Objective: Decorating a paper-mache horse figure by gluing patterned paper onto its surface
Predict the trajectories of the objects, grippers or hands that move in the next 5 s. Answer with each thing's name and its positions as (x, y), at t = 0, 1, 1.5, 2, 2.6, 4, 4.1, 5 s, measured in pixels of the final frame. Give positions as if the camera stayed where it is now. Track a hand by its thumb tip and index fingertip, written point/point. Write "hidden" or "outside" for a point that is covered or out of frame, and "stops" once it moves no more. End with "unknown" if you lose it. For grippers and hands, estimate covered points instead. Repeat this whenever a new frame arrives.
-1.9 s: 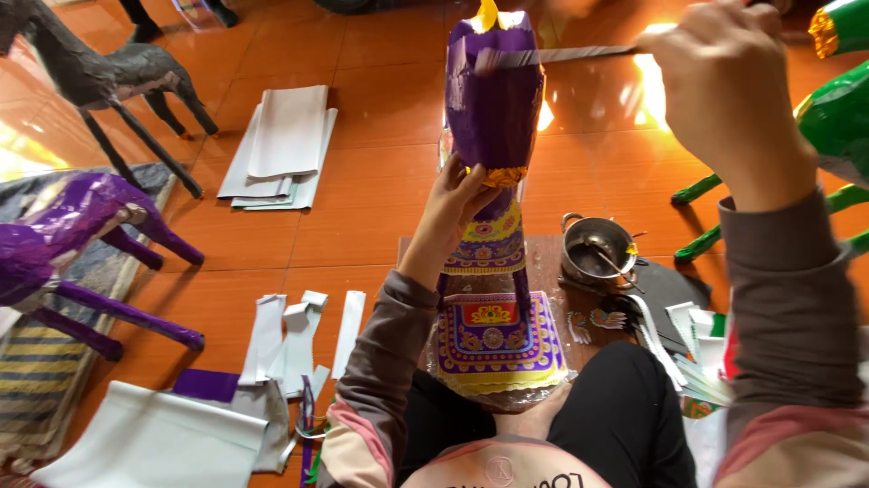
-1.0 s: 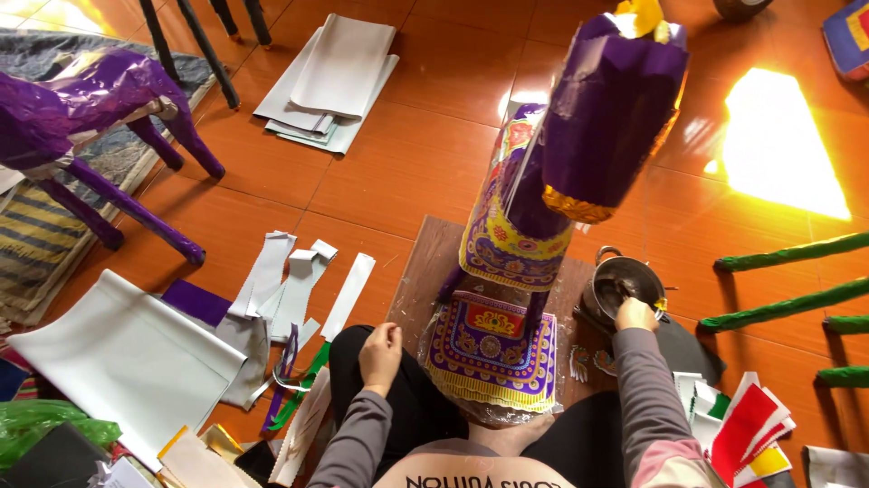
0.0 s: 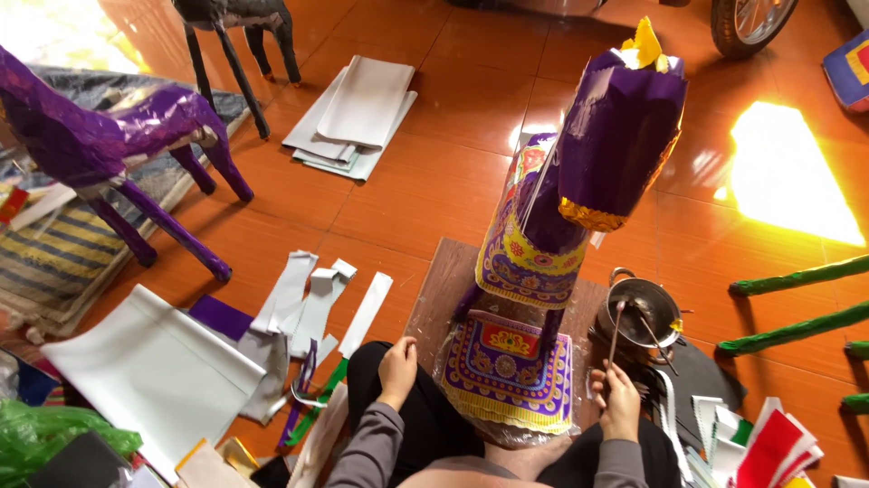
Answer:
purple paper-mache horse with patterned trim: (550, 217) (570, 216) (567, 216) (564, 227) (572, 213) (573, 208) (572, 208) (565, 212)
wooden glue stick: (614, 339) (554, 274) (564, 280) (612, 267) (555, 269) (500, 200) stops
left hand: (414, 346)/(418, 341) (520, 195)/(562, 192) (513, 192)/(561, 192) (509, 195)/(555, 194) (511, 192)/(561, 194) (530, 217)/(551, 201) stops
right hand: (608, 368)/(605, 361) (551, 329)/(545, 312) (561, 333)/(552, 318) (584, 332)/(577, 319) (548, 327)/(536, 313) (556, 242)/(573, 201) (556, 239)/(573, 201) (563, 223)/(563, 221)

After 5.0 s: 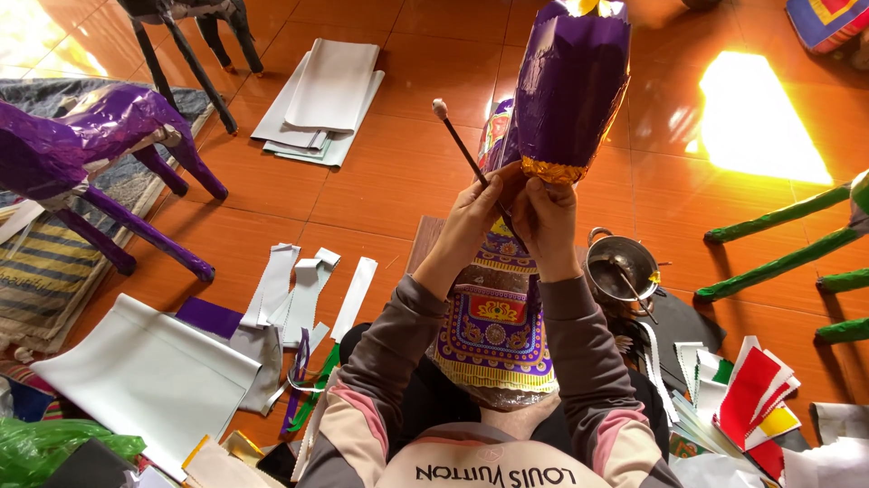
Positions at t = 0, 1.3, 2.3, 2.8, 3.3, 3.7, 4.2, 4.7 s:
purple paper-mache horse with patterned trim: (536, 169) (540, 172) (524, 183) (539, 188) (544, 186) (555, 184) stops
wooden glue stick: (470, 159) (471, 152) (507, 227) (556, 233) (574, 221) (566, 222) (596, 189) (587, 199)
left hand: (500, 174)/(519, 160) (498, 175)/(516, 159) (527, 250)/(535, 225) (534, 218)/(531, 184) (519, 204)/(519, 171) stops
right hand: (535, 180)/(535, 177) (529, 211)/(544, 166) (522, 276)/(532, 259) (573, 281)/(574, 262) (580, 272)/(578, 255) (575, 272)/(577, 257) (604, 221)/(603, 209) (604, 231)/(601, 218)

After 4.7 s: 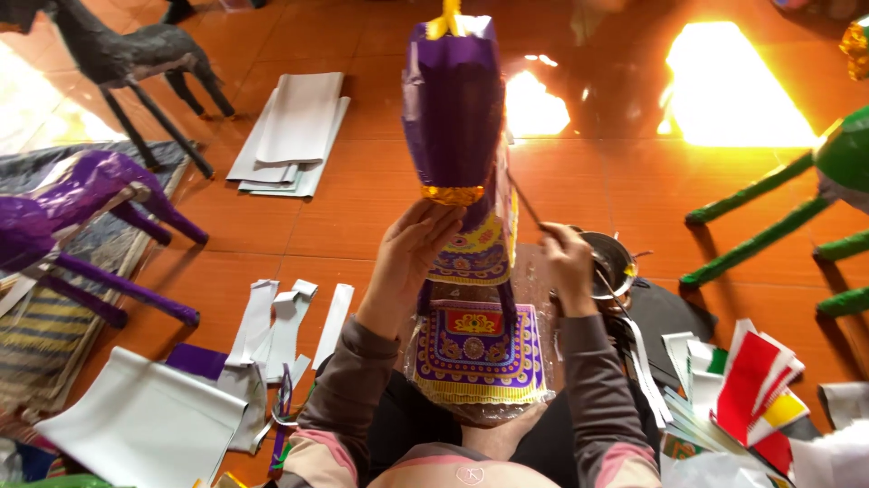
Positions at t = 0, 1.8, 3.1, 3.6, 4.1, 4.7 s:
purple paper-mache horse with patterned trim: (464, 203) (468, 200) (480, 192) (462, 220) (460, 227) (468, 217)
wooden glue stick: (527, 206) (367, 88) hidden (537, 213) (519, 202) (584, 260)
left hand: (431, 226)/(437, 195) (418, 309)/(421, 308) (418, 299)/(412, 291) (433, 296)/(420, 283) (433, 295)/(420, 281) (434, 304)/(421, 292)
right hand: (548, 237)/(544, 223) (343, 63)/(335, 79) unknown

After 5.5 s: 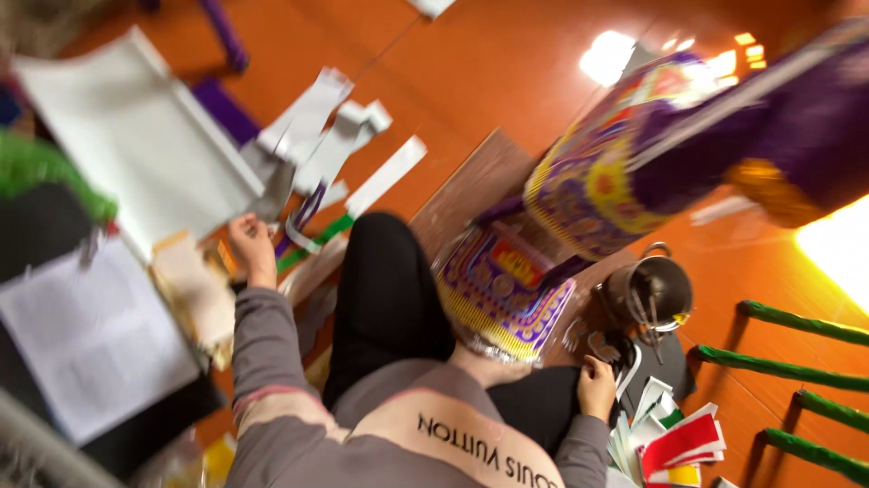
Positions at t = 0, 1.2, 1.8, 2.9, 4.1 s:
bunch of blue and white paper strips: (629, 373) (629, 373) (629, 373) (646, 394) (767, 450)
left hand: (257, 221)/(252, 213) (346, 216)/(346, 222) (459, 270)/(456, 270) (456, 267)/(454, 267) (471, 277)/(471, 276)
right hand: (587, 361)/(587, 352) (589, 361)/(588, 353) outside/(615, 483) (673, 390)/(688, 384) (785, 436)/(753, 431)

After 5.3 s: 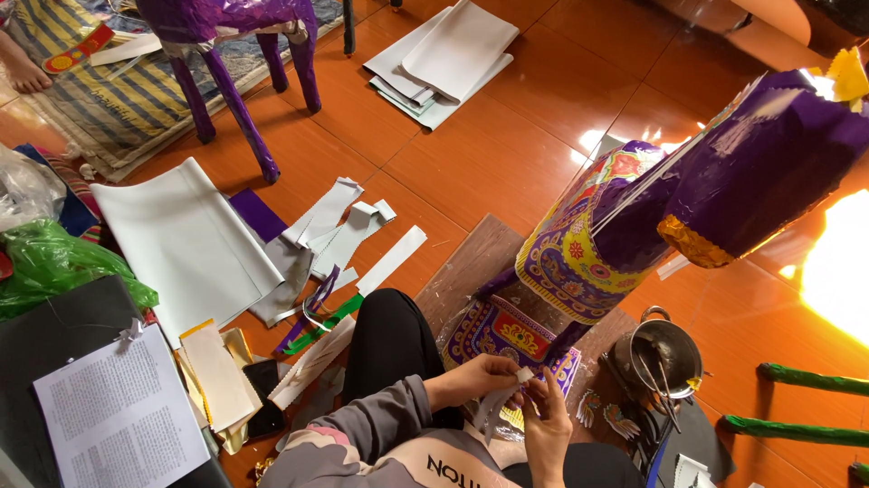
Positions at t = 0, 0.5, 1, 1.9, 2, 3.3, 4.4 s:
blue zigzag-edged paper strip: (500, 400) (508, 341) (484, 363) (493, 343) (497, 342) (707, 241) (620, 243)
bunch of blue and white paper strips: (527, 382) (629, 416) (706, 442) stops
left hand: (521, 378)/(526, 385) (497, 349)/(501, 348) (488, 360)/(491, 351) (454, 333)/(454, 320) (454, 325)/(458, 319) (517, 117)/(511, 128) (640, 176)/(635, 176)

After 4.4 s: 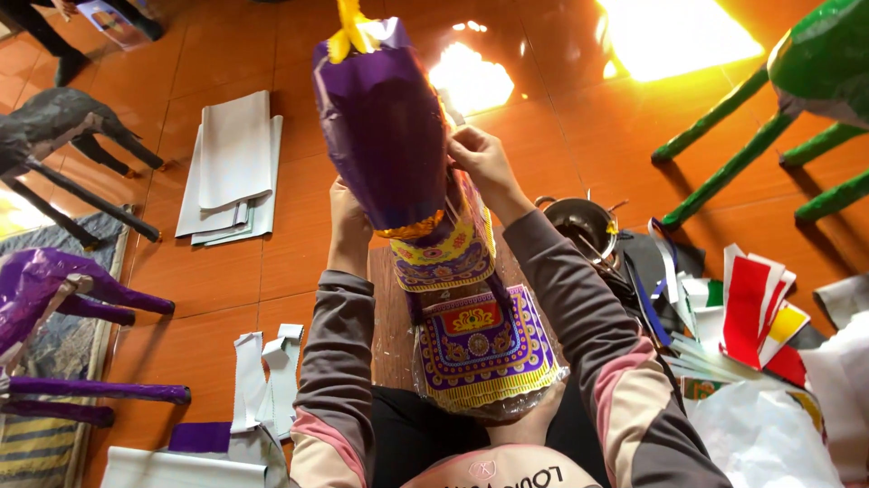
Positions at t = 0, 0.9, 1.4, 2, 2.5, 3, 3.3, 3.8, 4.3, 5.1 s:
blue zigzag-edged paper strip: (421, 221) (417, 224) (408, 207) (405, 213) (411, 218) (409, 221) (395, 220) (404, 200) (392, 179) (392, 179)
left hand: (380, 162)/(379, 165) (362, 148)/(365, 150) (353, 173)/(350, 167) (368, 157)/(362, 151) (375, 169)/(371, 169) (359, 197)/(357, 180) (345, 201)/(361, 174) (340, 183)/(365, 163) (320, 244)/(334, 228) (305, 428)/(307, 430)
right hand: (440, 140)/(443, 141) (431, 181)/(427, 184) (408, 192)/(403, 194) (388, 191)/(383, 191) (399, 205)/(394, 203) (447, 175)/(434, 162) (433, 186)/(420, 151) (444, 167)/(421, 156) (480, 261)/(475, 252) (636, 325)/(636, 323)

